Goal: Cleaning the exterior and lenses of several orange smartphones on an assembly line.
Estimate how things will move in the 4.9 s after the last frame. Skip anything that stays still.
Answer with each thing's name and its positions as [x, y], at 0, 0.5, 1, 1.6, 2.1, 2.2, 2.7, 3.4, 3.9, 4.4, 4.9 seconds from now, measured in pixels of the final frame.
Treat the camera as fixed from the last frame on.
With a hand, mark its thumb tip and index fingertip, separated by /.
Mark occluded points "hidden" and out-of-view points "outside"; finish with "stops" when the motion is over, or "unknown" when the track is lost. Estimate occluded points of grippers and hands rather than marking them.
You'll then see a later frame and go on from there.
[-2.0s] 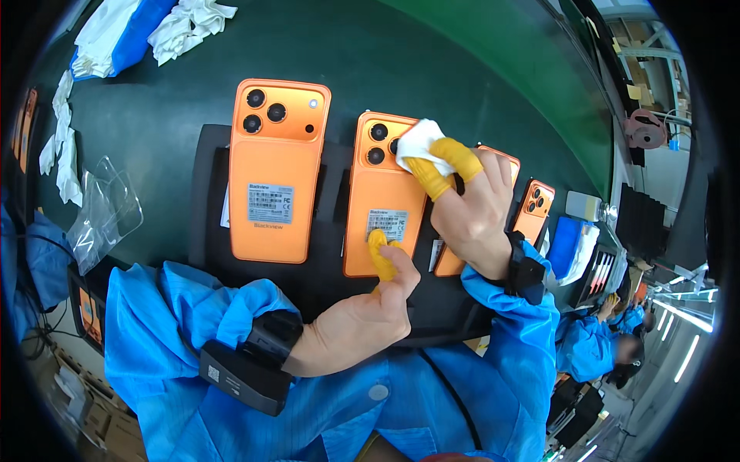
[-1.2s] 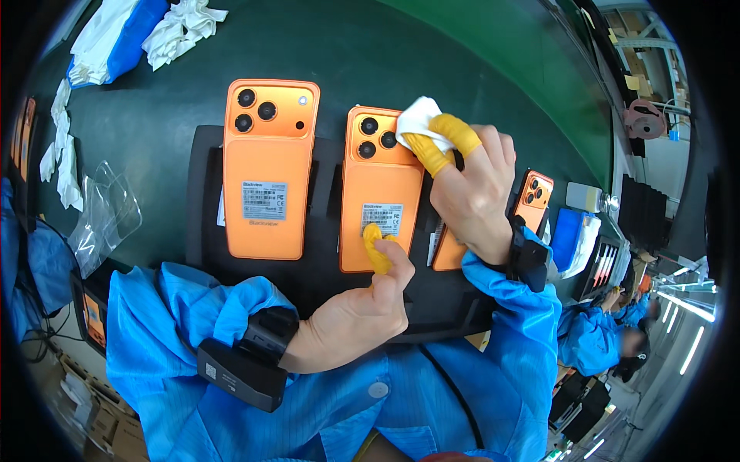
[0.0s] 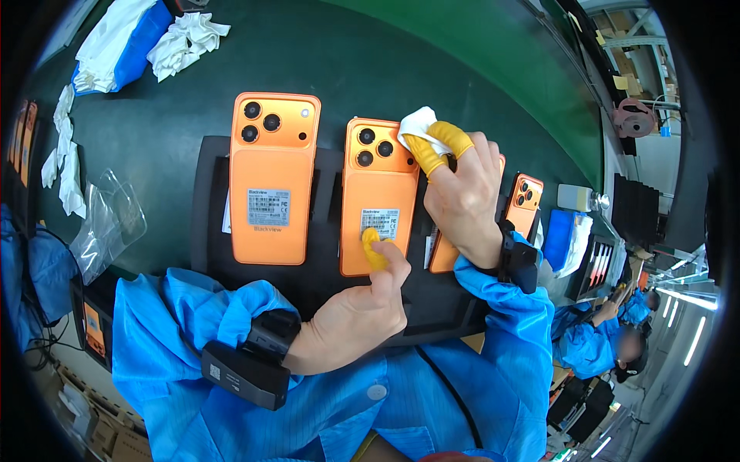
white cleaning wipe: [419, 127] [410, 169] [419, 136] [345, 107] [295, 100] [297, 121] [306, 116] [315, 103] [304, 152] [308, 141] [328, 97]
left hand: [369, 278]/[361, 274] [367, 286]/[360, 272] [370, 289]/[367, 270] [335, 256]/[318, 247] [359, 243]/[335, 236] [359, 241]/[337, 237] [355, 252]/[342, 229] [350, 250]/[332, 231] [351, 253]/[334, 233] [349, 261]/[334, 240] [346, 260]/[331, 238]
right hand: [429, 163]/[419, 143] [415, 206]/[409, 184] [429, 177]/[421, 151] [375, 159]/[350, 126] [319, 150]/[306, 124] [321, 168]/[306, 138] [336, 171]/[315, 139] [341, 149]/[324, 122] [330, 217]/[309, 173] [331, 206]/[311, 169] [348, 143]/[337, 116]

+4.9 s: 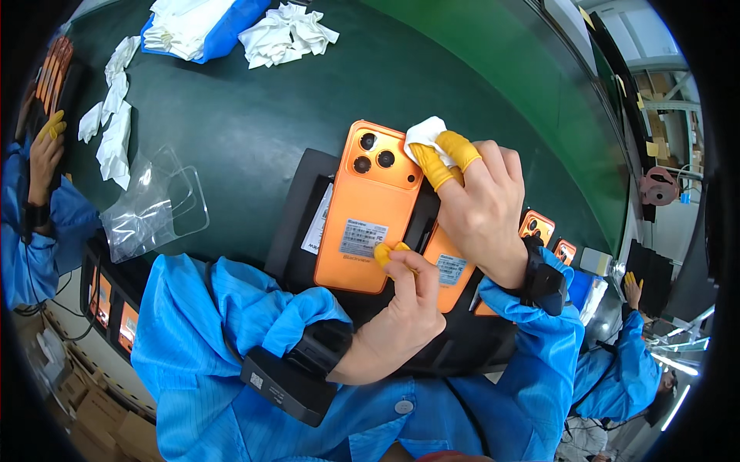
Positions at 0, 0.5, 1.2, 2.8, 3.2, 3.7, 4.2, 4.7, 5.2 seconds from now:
white cleaning wipe: [425, 137] [429, 179] [545, 263] [467, 190] [468, 196] [467, 184] [468, 191] [470, 195] [489, 204]
left hand: [403, 290]/[395, 268] [402, 292]/[393, 270] [389, 286]/[382, 267] [420, 327]/[419, 306] [417, 323]/[417, 305] [418, 324]/[419, 304] [419, 321]/[420, 304] stops
right hand: [434, 185]/[432, 159] [426, 242]/[428, 209] [538, 297]/[540, 268] [474, 231]/[471, 215] [475, 235]/[477, 220] [473, 227]/[475, 208] [472, 231]/[472, 210] [473, 233]/[474, 217] [488, 240]/[488, 218]

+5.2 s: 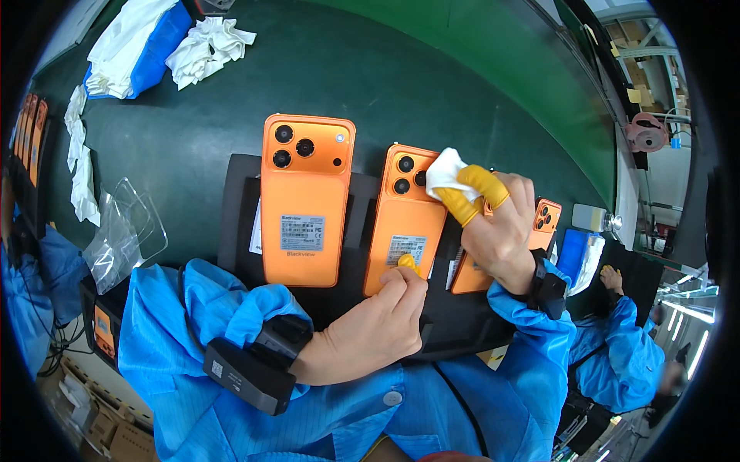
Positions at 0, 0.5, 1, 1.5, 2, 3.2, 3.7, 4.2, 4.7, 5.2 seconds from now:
white cleaning wipe: [446, 172] [414, 189] [417, 186] [414, 184] [427, 179] [432, 185] [431, 169] [422, 179] [439, 179] [434, 176]
right hand: [453, 212]/[447, 188] [428, 230]/[424, 213] [431, 227]/[423, 206] [426, 230]/[418, 207] [438, 222]/[431, 199] [440, 222]/[431, 200] [441, 213]/[433, 188] [435, 221]/[429, 200] [446, 218]/[437, 194] [443, 217]/[435, 193]

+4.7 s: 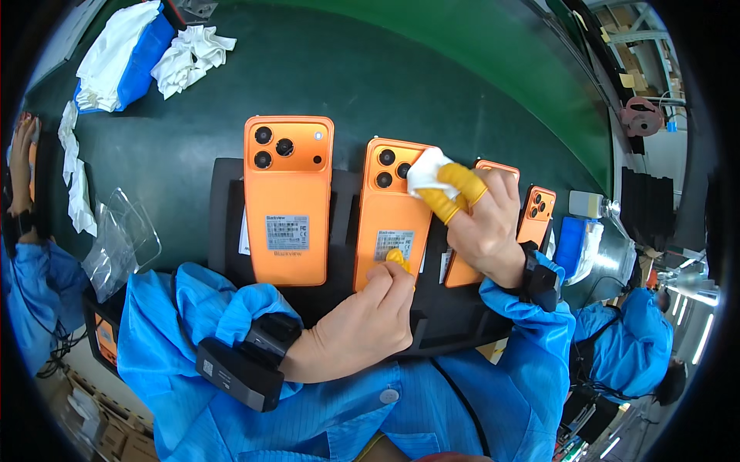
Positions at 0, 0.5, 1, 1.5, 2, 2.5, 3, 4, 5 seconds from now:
white cleaning wipe: [429, 171] [424, 168] [422, 162] [467, 188] [529, 193] [480, 167] [447, 226] [442, 246] [514, 248]
left hand: [383, 302]/[377, 286] [381, 299]/[377, 286] [382, 300]/[378, 287] [383, 300]/[382, 285] [386, 298]/[390, 282] [400, 308]/[394, 285] [408, 303]/[396, 289] [362, 304]/[370, 283] [385, 317]/[412, 300]
right hand: [438, 210]/[427, 186] [435, 209]/[426, 185] [431, 204]/[424, 184] [476, 225]/[465, 200] [531, 223]/[524, 197] [498, 212]/[478, 178] [457, 260]/[442, 236] [452, 288]/[444, 269] [514, 275]/[518, 251]

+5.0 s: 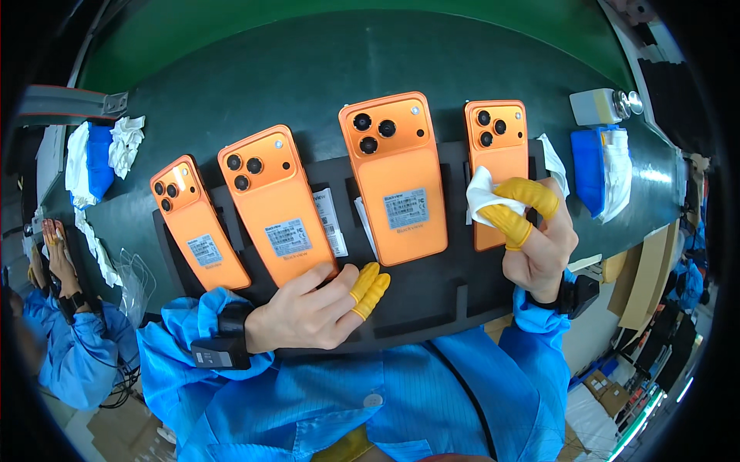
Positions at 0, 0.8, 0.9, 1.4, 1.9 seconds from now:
white cleaning wipe: [484, 196] [584, 191] [579, 190] [577, 165] [590, 156]
left hand: [347, 306]/[372, 284] [302, 352]/[305, 338] [304, 361]/[296, 342] [295, 343]/[286, 326] [330, 332]/[309, 317]
right hand: [500, 232]/[485, 200] [583, 211]/[590, 196] [578, 207]/[584, 191] [580, 187]/[585, 167] [592, 180]/[596, 153]

